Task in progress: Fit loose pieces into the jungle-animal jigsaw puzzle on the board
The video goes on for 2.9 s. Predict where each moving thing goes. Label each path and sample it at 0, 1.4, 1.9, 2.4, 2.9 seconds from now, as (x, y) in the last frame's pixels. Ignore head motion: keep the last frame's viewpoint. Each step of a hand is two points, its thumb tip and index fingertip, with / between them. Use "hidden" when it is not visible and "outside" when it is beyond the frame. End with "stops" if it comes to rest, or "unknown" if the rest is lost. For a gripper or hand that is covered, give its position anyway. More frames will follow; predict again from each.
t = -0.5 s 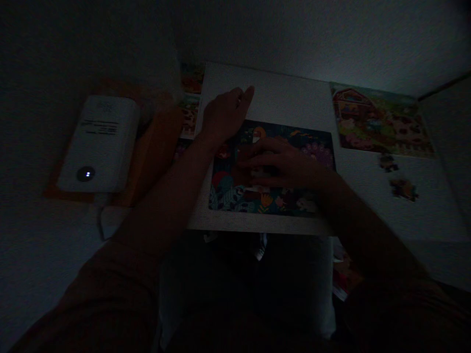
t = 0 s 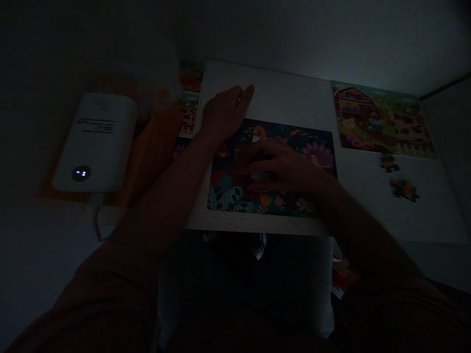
orange and teal jigsaw piece: (403, 189) (403, 189) (407, 185) (403, 183) (385, 167)
right hand: (248, 190)/(236, 173) (434, 185)/(446, 178) (396, 190)/(404, 180) (392, 188)/(398, 180) (374, 181)/(392, 163)

